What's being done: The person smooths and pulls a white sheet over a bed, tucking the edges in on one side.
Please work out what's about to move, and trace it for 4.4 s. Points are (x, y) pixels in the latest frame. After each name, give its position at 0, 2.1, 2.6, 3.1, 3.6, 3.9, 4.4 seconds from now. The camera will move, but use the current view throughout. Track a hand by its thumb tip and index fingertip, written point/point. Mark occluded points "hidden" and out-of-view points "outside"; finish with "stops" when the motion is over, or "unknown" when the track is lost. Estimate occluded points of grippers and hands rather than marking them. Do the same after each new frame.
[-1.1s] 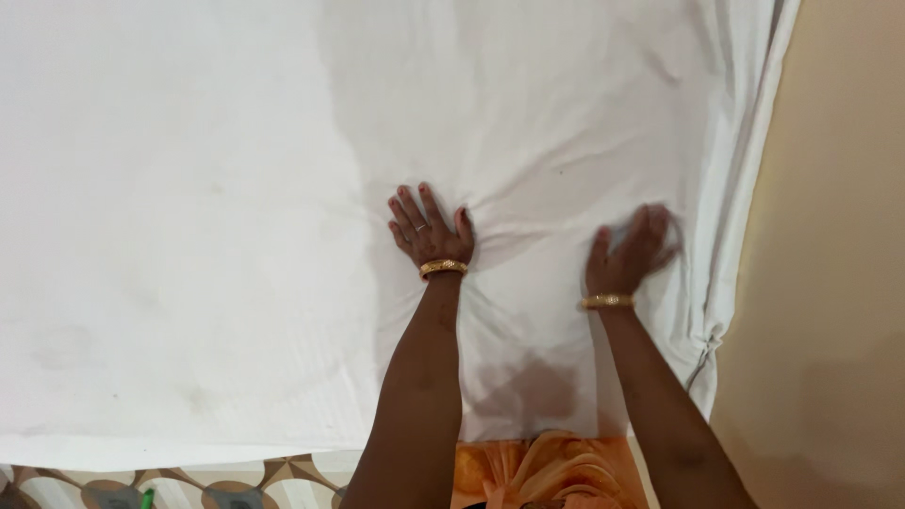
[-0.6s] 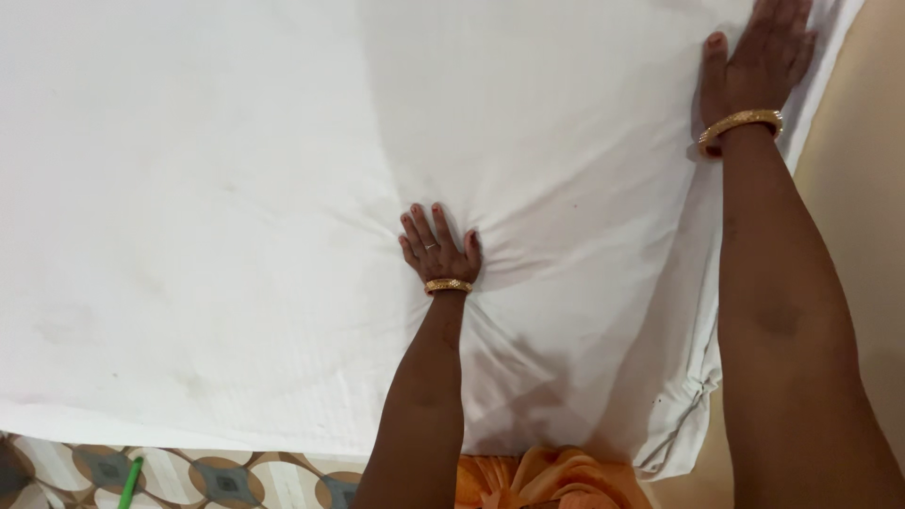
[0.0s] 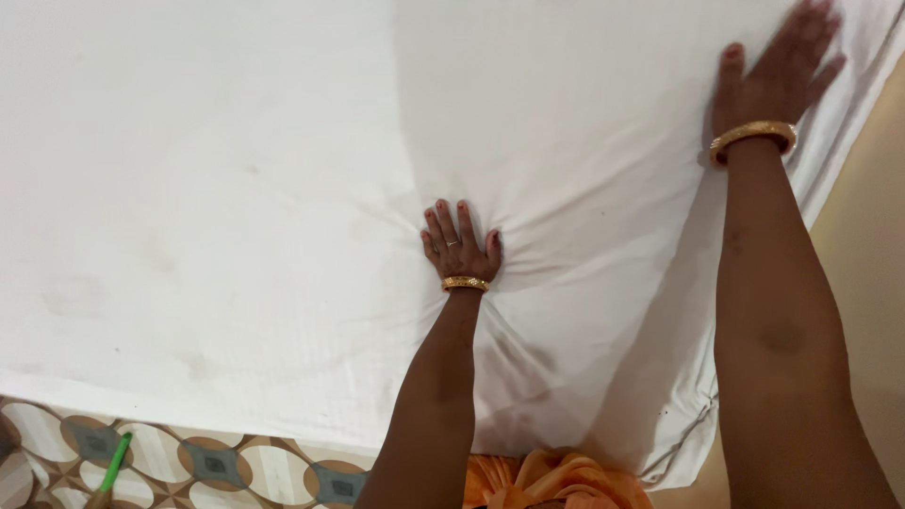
white bed sheet: (389, 212) (347, 362) (349, 385) (353, 390) (307, 383) (270, 380) (216, 380)
left hand: (493, 229)/(459, 203) (425, 414)/(428, 389) (403, 442)/(400, 431) (373, 441)/(367, 444) (285, 415)/(285, 416) (237, 408)/(231, 401) (190, 391)/(188, 381)
right hand: (721, 48)/(801, 2) (516, 361)/(537, 338) (476, 443)/(490, 426) (487, 444)/(490, 448) (465, 443)/(470, 440) (347, 406)/(346, 395) (256, 387)/(256, 369)

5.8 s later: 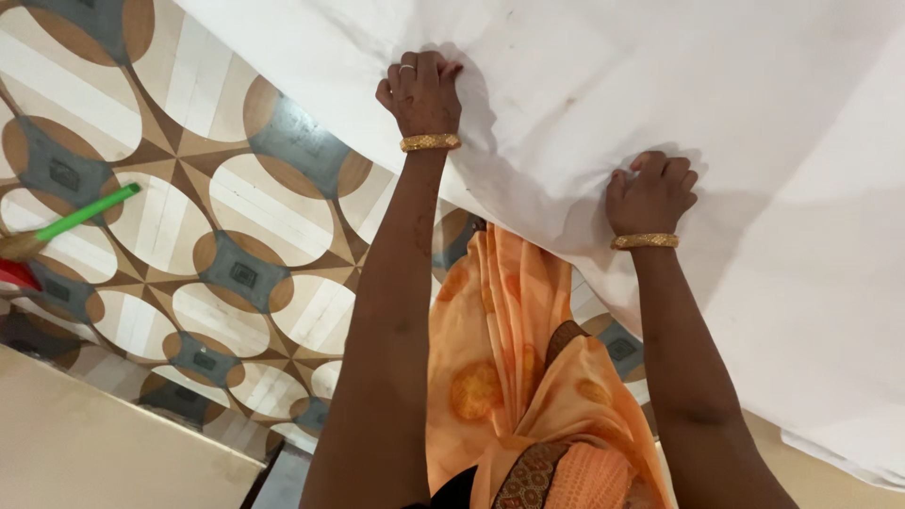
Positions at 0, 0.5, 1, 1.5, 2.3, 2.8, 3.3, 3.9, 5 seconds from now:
white bed sheet: (622, 141) (657, 62) outside outside outside outside outside outside outside
left hand: (455, 62)/(438, 63) outside outside outside outside outside outside outside outside
right hand: (622, 177)/(640, 165) (621, 63)/(664, 13) outside outside outside outside (406, 61)/(445, 56) outside outside

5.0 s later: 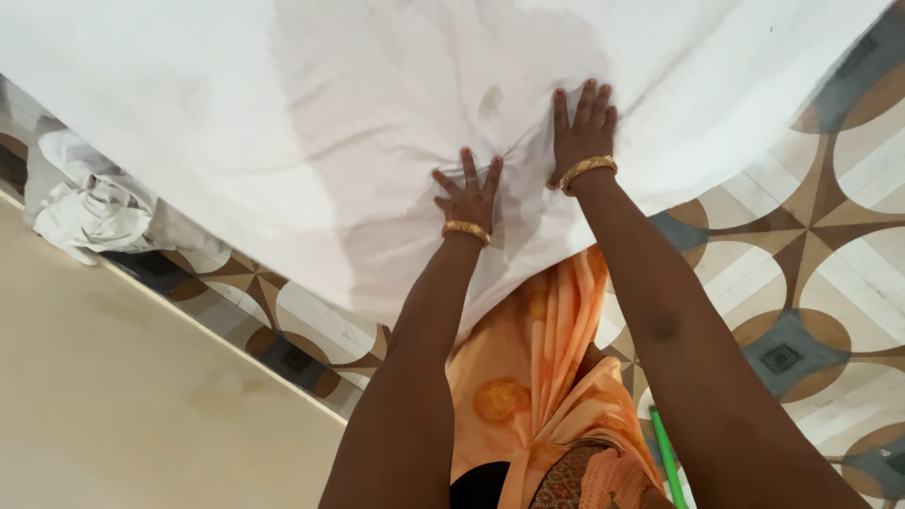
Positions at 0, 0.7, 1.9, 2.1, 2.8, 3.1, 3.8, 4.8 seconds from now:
white bed sheet: (424, 113) (407, 161) (354, 176) (350, 177) (354, 169) (351, 161) (344, 177) (333, 108)
left hand: (480, 204)/(498, 161) (481, 193)/(498, 155) (382, 292)/(383, 280) (371, 276)/(375, 276) (378, 292)/(378, 290) (376, 300)/(379, 298) (364, 282)/(362, 278) (350, 220)/(327, 134)
right hand: (554, 172)/(566, 93) (488, 249)/(527, 202) (424, 316)/(434, 303) (426, 309)/(430, 311) (394, 299)/(399, 292) (400, 306)/(400, 307) (409, 279)/(418, 275) (400, 228)/(423, 206)

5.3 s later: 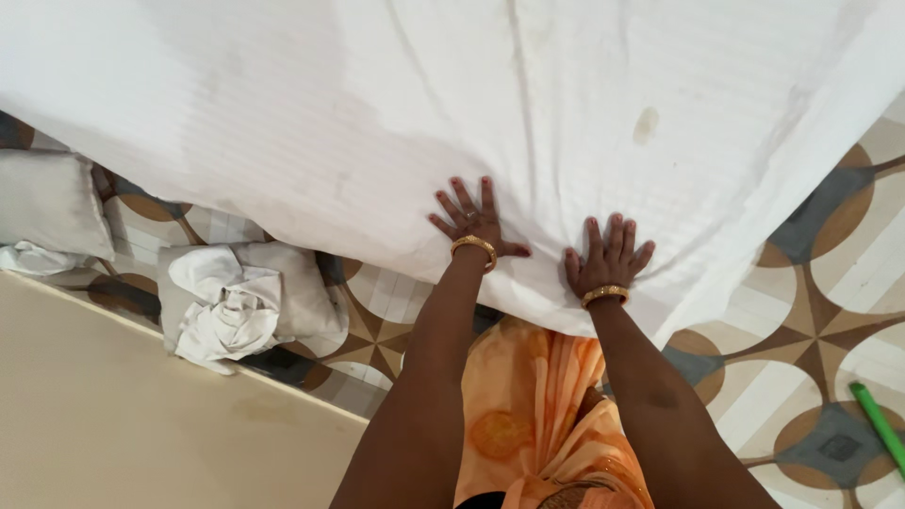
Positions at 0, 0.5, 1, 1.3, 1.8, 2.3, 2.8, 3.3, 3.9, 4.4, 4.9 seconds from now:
white bed sheet: (474, 127) (463, 124) (406, 142) (393, 155) (376, 175) (372, 181) (376, 178) (385, 188) (407, 195) (405, 188) (420, 197)
right hand: (570, 254)/(593, 222) (571, 250)/(592, 223) (576, 252)/(597, 230) (572, 250)/(594, 229) (484, 281)/(490, 275) (492, 282)/(491, 282) (481, 302)/(479, 306) (592, 327)/(606, 322) (619, 328)/(619, 332) (645, 346)/(655, 348) (667, 344)/(667, 351)

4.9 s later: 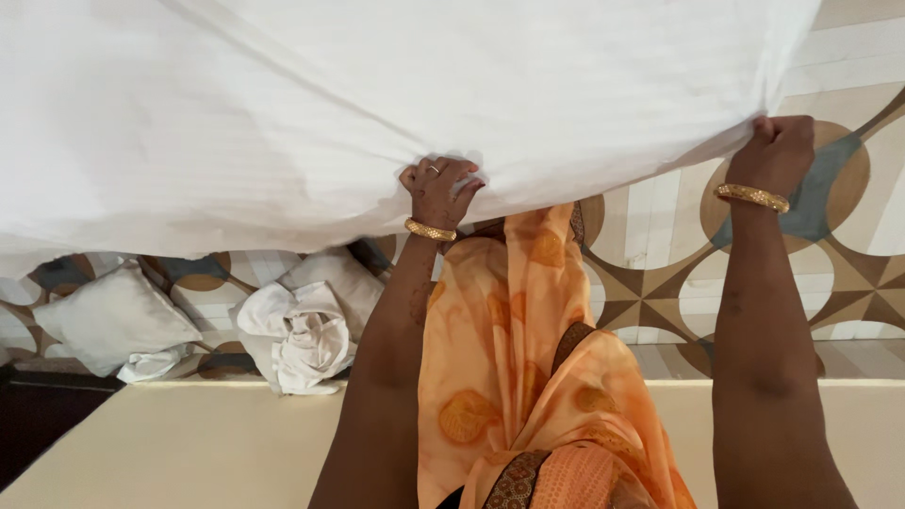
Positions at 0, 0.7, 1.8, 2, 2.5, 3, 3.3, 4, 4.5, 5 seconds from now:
white bed sheet: (375, 113) (373, 128) (322, 108) (320, 99) (296, 67) (274, 0) outside outside outside outside
left hand: (483, 181)/(473, 170) (476, 185)/(472, 170) (329, 143)/(306, 127) (294, 131)/(225, 122) (487, 123)/(407, 31) (498, 116)/(415, 19) (501, 118)/(414, 28) (500, 120)/(407, 35) (507, 110)/(410, 41) (505, 108)/(414, 39)
right hand: (763, 125)/(768, 134) (762, 132)/(768, 132) (521, 83)/outside (519, 85)/outside (514, 82)/outside (501, 82)/outside (497, 83)/outside outside outside outside

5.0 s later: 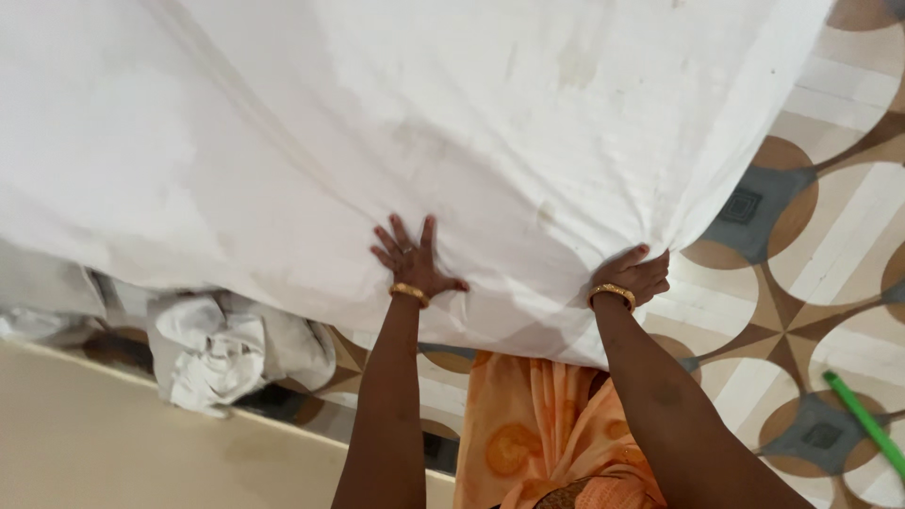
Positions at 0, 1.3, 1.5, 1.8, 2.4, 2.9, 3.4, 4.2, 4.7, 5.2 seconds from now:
white bed sheet: (403, 156) (455, 245) (418, 259) (385, 252) (361, 231) (346, 196) (345, 158) (281, 162) (222, 188) (214, 184)
left hand: (470, 291)/(426, 217) (552, 341)/(537, 307) (522, 366)/(517, 333) (416, 330)/(412, 316) (321, 289)/(308, 271) (310, 293)/(311, 269) (317, 287)/(318, 275) (325, 287)/(330, 279) (111, 214)/(105, 203) (79, 194)/(83, 187)
right hand: (644, 243)/(664, 249) (485, 269)/(500, 234) (377, 270)/(379, 235) (358, 260)/(361, 227) (372, 251)/(378, 219) (381, 257)/(386, 225) (319, 259)/(326, 223) (328, 257)/(337, 222) (315, 256)/(324, 227) (309, 253)/(320, 229)

